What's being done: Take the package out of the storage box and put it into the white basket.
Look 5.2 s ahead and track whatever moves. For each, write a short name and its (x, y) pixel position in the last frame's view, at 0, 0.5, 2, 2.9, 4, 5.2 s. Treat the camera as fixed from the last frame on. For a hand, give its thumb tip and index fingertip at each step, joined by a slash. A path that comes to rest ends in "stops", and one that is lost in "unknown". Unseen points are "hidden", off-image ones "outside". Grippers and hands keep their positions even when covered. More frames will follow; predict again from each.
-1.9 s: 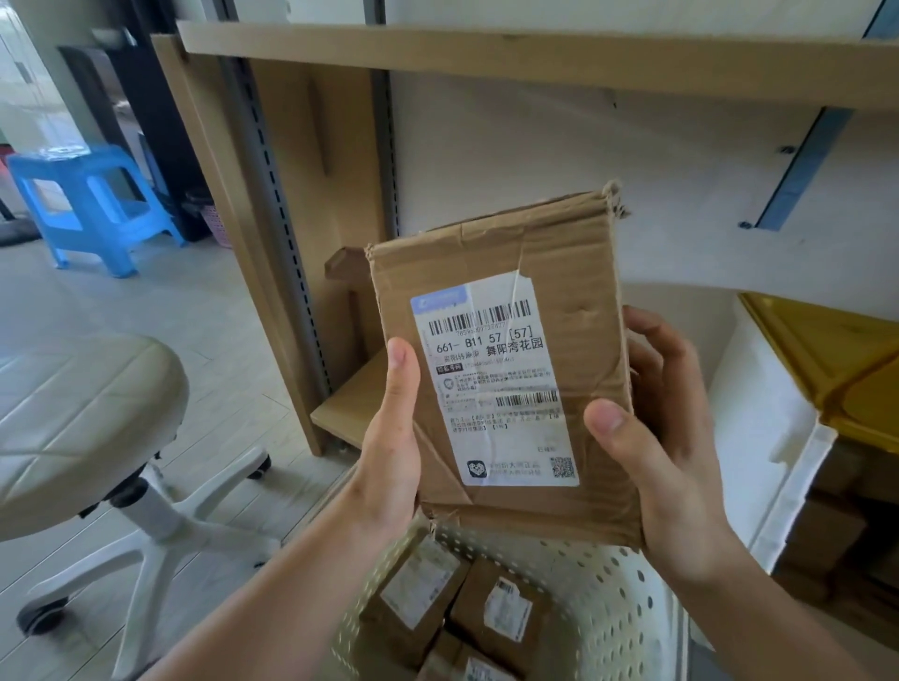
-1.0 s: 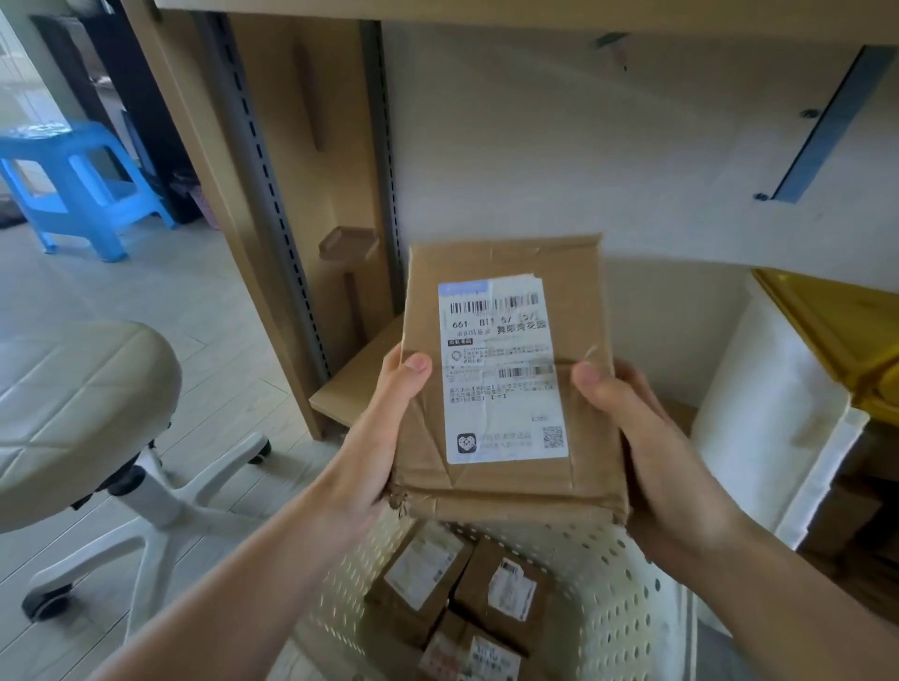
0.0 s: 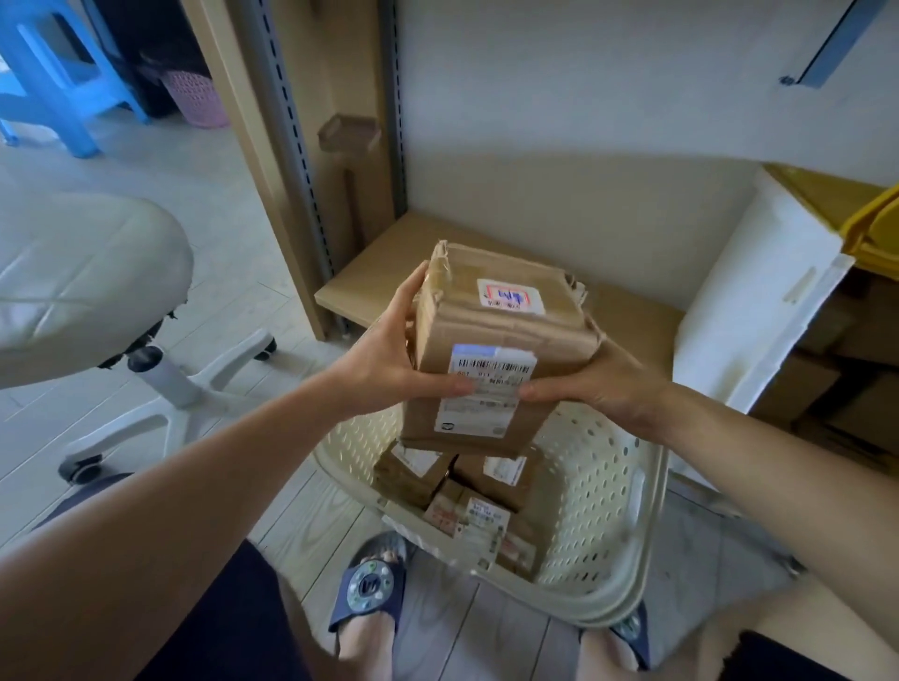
worn cardboard box with white shipping label: (499, 351) (448, 381) (428, 420) (428, 449) stops
left hand: (470, 386)/(438, 270) (475, 407)/(450, 278) (455, 422)/(449, 347) (769, 319)/(747, 238) (788, 333)/(804, 313) (828, 205)/(816, 252)
right hand: (513, 409)/(528, 307) (493, 414)/(505, 358) (441, 406)/(458, 394) (781, 358)/(798, 316) (775, 319)/(772, 290) outside

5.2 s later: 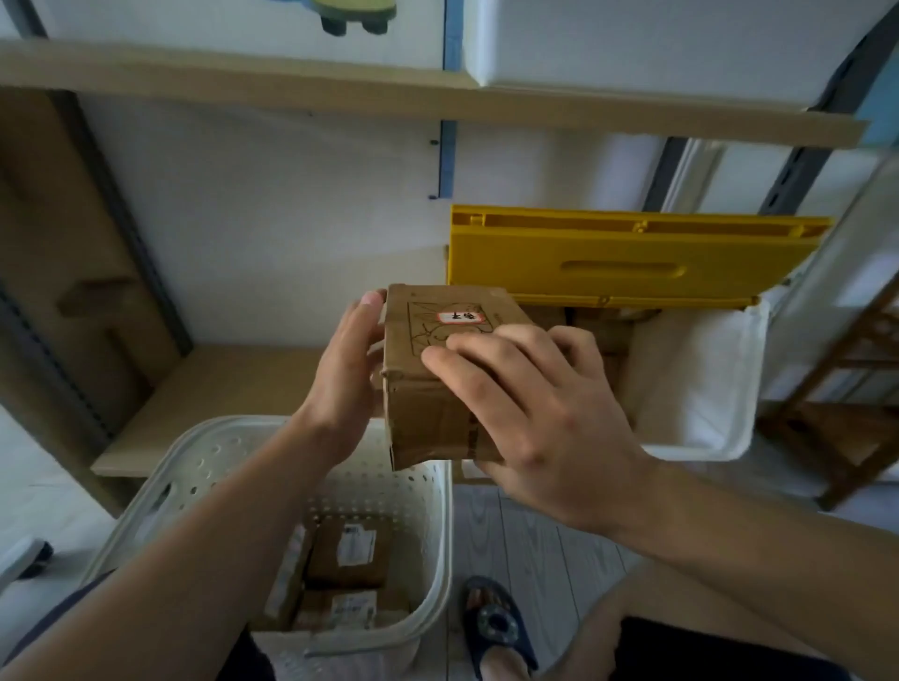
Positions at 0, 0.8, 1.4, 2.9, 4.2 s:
cardboard box with cartoon print and blue-white label: (449, 372) (244, 335) (248, 335) (282, 320) (248, 357)
left hand: (371, 286)/(413, 304) (175, 353)/(131, 302) (178, 338)/(148, 301) (310, 381)/(245, 302) (162, 351)/(184, 348)
right hand: (459, 405)/(444, 337) (334, 302)/(294, 320) (325, 284)/(288, 311) (300, 361)/(308, 325) (312, 311)/(315, 313)

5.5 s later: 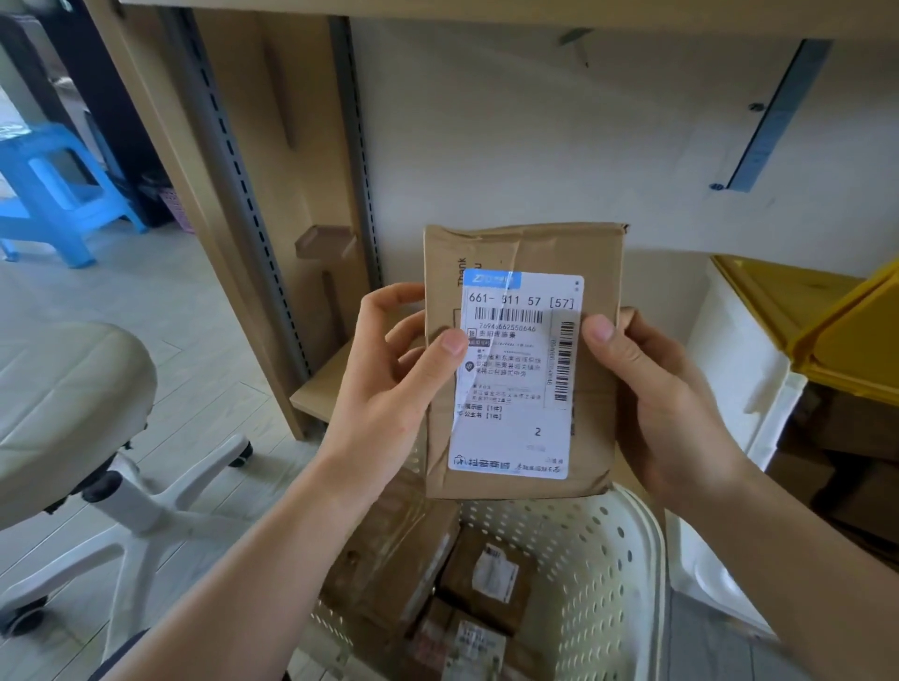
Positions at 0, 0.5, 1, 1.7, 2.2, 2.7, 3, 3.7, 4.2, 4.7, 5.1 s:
cardboard box with cartoon print and blue-white label: (523, 361) (529, 354) (525, 368) (479, 439) (462, 547) (497, 578) (514, 580) (485, 577) (510, 569) (499, 564) (504, 562)
left hand: (456, 339)/(432, 304) (459, 360)/(429, 295) (443, 359)/(431, 302) (448, 421)/(434, 378) (506, 537)/(453, 434) (530, 602)/(472, 485) (547, 593)/(484, 516) (489, 522)/(424, 513) (464, 560)/(455, 478) (434, 551)/(454, 475) (430, 561)/(453, 474)
right hand: (598, 316)/(577, 352) (605, 370)/(603, 351) (614, 372)/(606, 349) (555, 466)/(547, 445) (488, 495)/(502, 481) (495, 538)/(510, 555) (476, 506)/(512, 527) (463, 567)/(493, 515) (522, 612)/(492, 522) (471, 600)/(475, 535) (507, 623)/(491, 562)

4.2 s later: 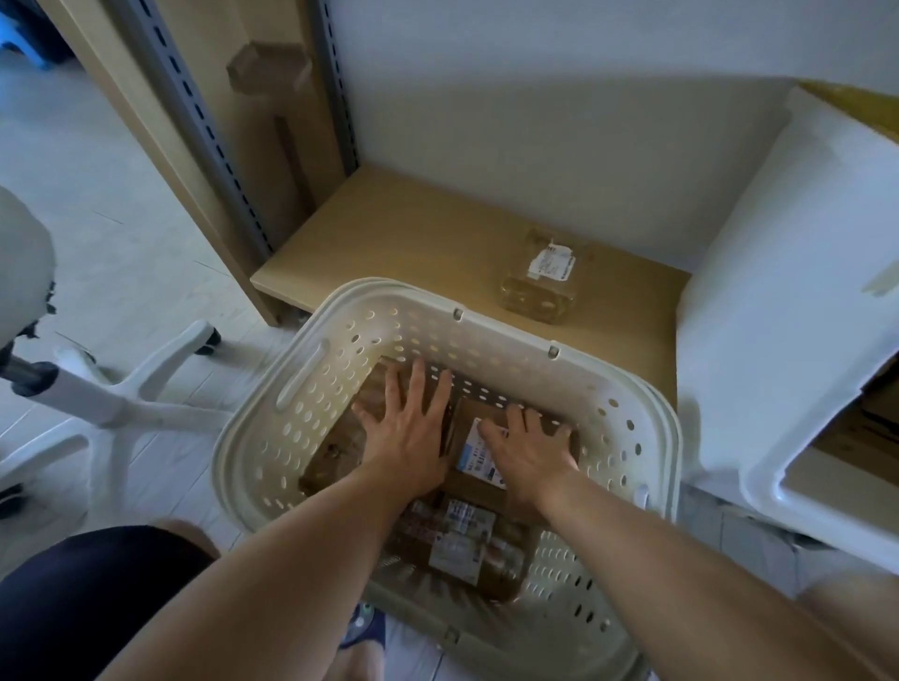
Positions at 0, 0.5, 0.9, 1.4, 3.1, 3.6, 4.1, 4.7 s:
cardboard box with cartoon print and blue-white label: (503, 456) (491, 451) (496, 448) (489, 459) (514, 472) stops
left hand: (456, 451)/(446, 368) (423, 441)/(445, 364) (419, 450)/(443, 363) (425, 408)/(415, 388) (867, 308)/(882, 340) (879, 309)/(834, 326) (868, 305)/outside (850, 312)/(886, 337)
right hand: (515, 498)/(486, 412) (462, 485)/(467, 424) (497, 504)/(483, 449) (496, 444)/(492, 428) outside unknown

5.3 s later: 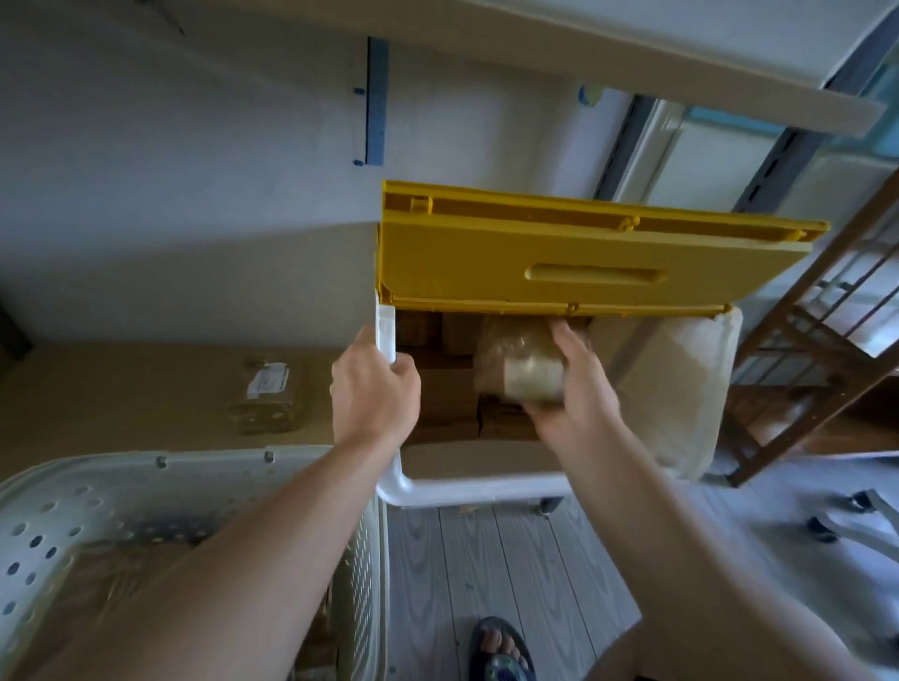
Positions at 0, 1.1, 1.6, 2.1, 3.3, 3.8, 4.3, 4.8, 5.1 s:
long crumpled taped box with yellow-logo label: (523, 359) (500, 436) (274, 388) (140, 371) (189, 474) (104, 429) (96, 381) (56, 386) (95, 381)
left hand: (388, 349)/(391, 355) (429, 352)/(434, 379) (67, 471)/(103, 287) outside/(21, 364) (111, 463)/(139, 420) (10, 380)/(62, 375) outside outside outside
right hand: (548, 323)/(545, 338) (603, 362)/(560, 383) (402, 316)/(349, 351) (228, 263)/(217, 268) (172, 290)/(192, 348) (122, 461)/(141, 398) (173, 314)/(227, 281) (177, 288)/(166, 217) (204, 293)/(163, 319)

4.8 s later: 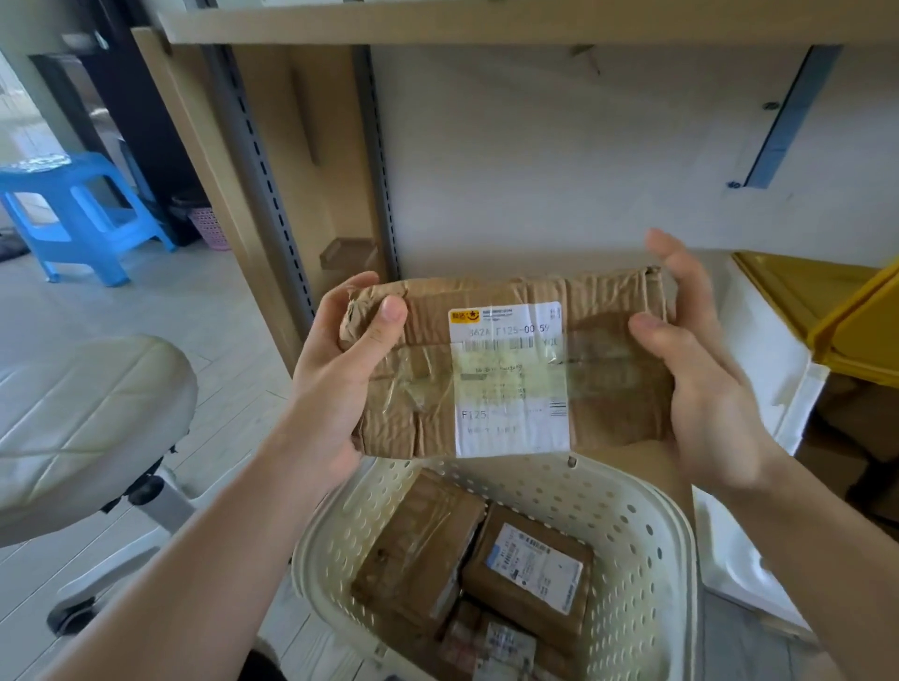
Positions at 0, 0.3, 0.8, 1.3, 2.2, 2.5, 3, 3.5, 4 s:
long crumpled taped box with yellow-logo label: (508, 365) (526, 367) (527, 351) (532, 351) (523, 344) (521, 345) (520, 363) (472, 539) (486, 620)
left hand: (401, 306)/(393, 293) (427, 335)/(423, 318) (437, 348)/(439, 334) (394, 312)/(444, 329) (416, 356)/(404, 268) (406, 355)/(393, 262) (401, 345)/(408, 304) (417, 478)/(421, 452) (472, 556)/(470, 523)
right hand: (630, 309)/(634, 246) (649, 318)/(591, 330) (653, 317)/(603, 345) (660, 309)/(588, 341) (627, 375)/(625, 285) (647, 359)/(637, 283) (674, 338)/(644, 294) (508, 585)/(522, 489) (478, 676)/(482, 509)

